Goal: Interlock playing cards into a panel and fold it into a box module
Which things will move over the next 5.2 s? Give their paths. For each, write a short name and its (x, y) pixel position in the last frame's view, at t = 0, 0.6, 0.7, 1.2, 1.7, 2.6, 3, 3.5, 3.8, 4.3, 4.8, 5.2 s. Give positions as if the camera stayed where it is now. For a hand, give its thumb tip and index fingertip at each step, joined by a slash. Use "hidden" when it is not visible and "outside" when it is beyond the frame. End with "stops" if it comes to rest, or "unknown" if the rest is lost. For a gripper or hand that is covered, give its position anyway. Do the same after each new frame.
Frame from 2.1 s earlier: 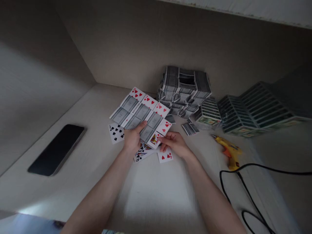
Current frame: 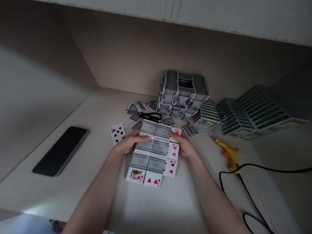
interlocked playing card panel: (154, 153) (154, 159) (155, 157) (155, 158) (156, 157) (155, 159) (155, 159) (155, 161) (155, 161) (155, 159) stops
left hand: (149, 140)/(152, 135) (155, 139)/(153, 134) (155, 138)/(153, 132) (156, 136)/(153, 131) (156, 136)/(155, 131) (159, 137)/(157, 133) (159, 139)/(157, 134) (161, 141)/(158, 136) (161, 141)/(158, 136) (160, 139)/(157, 135) (159, 137)/(156, 133) (158, 136)/(154, 131)
right hand: (170, 134)/(167, 132) (166, 136)/(164, 136) (167, 135)/(165, 136) (165, 135)/(165, 137) (167, 138)/(161, 136) (164, 135)/(167, 140) (163, 135)/(167, 140) (167, 130)/(171, 140) (167, 131)/(172, 141) (164, 136)/(169, 145) (162, 140)/(165, 146) (162, 138)/(165, 145)

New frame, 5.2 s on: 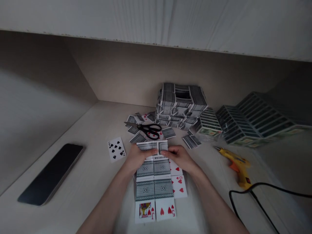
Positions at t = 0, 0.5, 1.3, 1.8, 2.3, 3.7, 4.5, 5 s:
interlocked playing card panel: (156, 175) (153, 162) (152, 156) (151, 155) (154, 159) (154, 162) (155, 163) (152, 159)
left hand: (158, 150)/(155, 145) (150, 143)/(150, 141) (154, 151)/(151, 143) (155, 149)/(151, 141) (157, 153)/(155, 145) (161, 155)/(158, 147) (161, 156)/(158, 147) (157, 154)/(154, 146)
right hand: (163, 152)/(167, 159) (164, 155)/(163, 151) (164, 151)/(164, 152) (165, 147)/(165, 152) (168, 153)/(162, 153) (163, 150)/(170, 159) (162, 150)/(168, 163) (159, 159)/(167, 165)

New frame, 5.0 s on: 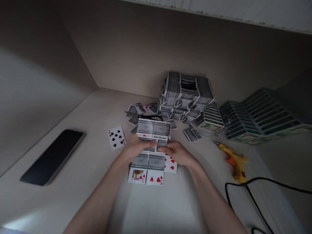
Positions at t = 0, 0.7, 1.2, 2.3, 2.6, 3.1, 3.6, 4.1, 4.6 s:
interlocked playing card panel: (152, 150) (153, 142) (151, 130) (154, 131) (154, 132) (157, 133) (155, 133) (152, 130) (151, 134)
left hand: (157, 144)/(154, 137) (153, 136)/(154, 131) (153, 140)/(152, 133) (157, 143)/(155, 135) (157, 143)/(154, 135) (161, 145)/(158, 137) (160, 144)/(157, 136) (158, 141)/(154, 132) (153, 138)/(153, 133)
right hand: (159, 150)/(167, 156) (163, 145)/(166, 153) (176, 135)/(167, 139) (161, 147)/(166, 151) (161, 143)/(167, 150) (164, 143)/(166, 151) (163, 141)/(169, 154) (160, 145)/(165, 154) (162, 146)/(166, 155)

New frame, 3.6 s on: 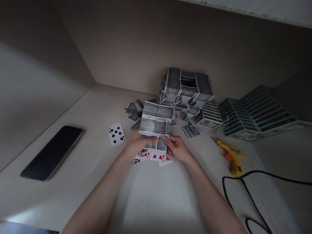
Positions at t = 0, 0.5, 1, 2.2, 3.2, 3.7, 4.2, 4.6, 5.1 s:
interlocked playing card panel: (155, 129) (152, 126) (151, 130) (148, 137) (153, 136) (150, 145) (149, 140) stops
left hand: (159, 141)/(157, 132) (158, 137)/(154, 129) (153, 134)/(153, 129) (143, 128)/(140, 122) (145, 132)/(146, 130) (143, 139)/(146, 134) (143, 134)/(142, 130) (147, 134)/(144, 131) (144, 135)/(143, 131)
right hand: (162, 137)/(169, 150) (159, 141)/(164, 150) (161, 143)/(166, 151) (166, 135)/(168, 144) (170, 132)/(168, 131) (167, 137)/(164, 135) (171, 133)/(168, 132) (171, 132)/(169, 133) (176, 131)/(171, 134)

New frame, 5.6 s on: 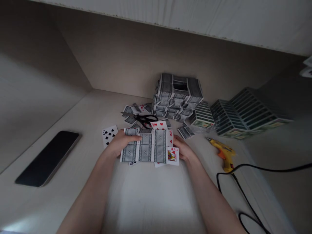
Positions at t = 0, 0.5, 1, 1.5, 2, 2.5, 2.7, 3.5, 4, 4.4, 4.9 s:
interlocked playing card panel: (148, 145) (147, 146) (146, 147) (146, 148) (146, 146) (147, 146) (147, 147) (146, 142) (146, 141) (146, 138) (145, 138)
right hand: (170, 138)/(164, 139) (165, 138)/(160, 137) (166, 139)/(164, 142) (164, 139)/(162, 143) (162, 136)/(163, 142) (166, 132)/(163, 141) (166, 132)/(164, 142) (162, 136)/(164, 143) (158, 142)/(164, 126) (172, 129)/(168, 131) (168, 135)/(165, 133)

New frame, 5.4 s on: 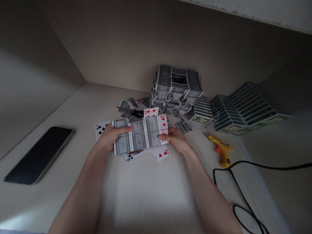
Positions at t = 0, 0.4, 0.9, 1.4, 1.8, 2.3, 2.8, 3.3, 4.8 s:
interlocked playing card panel: (140, 134) (140, 134) (141, 135) (140, 135) (141, 134) (140, 135) (140, 135) (141, 135) (136, 123)
left hand: (133, 131)/(131, 126) (134, 131)/(132, 126) (134, 131)/(132, 126) (134, 131)/(132, 127) (134, 131)/(132, 126) (134, 131)/(132, 126) (134, 131)/(133, 126) (134, 131)/(132, 126) (148, 129)/(146, 124)
right hand: (159, 138)/(161, 135) (162, 132)/(162, 131) (168, 127)/(165, 129) (159, 141)/(159, 133) (160, 137)/(162, 135) (167, 127)/(165, 129) (168, 127)/(164, 129) (159, 138)/(160, 132) (156, 132)/(155, 130)

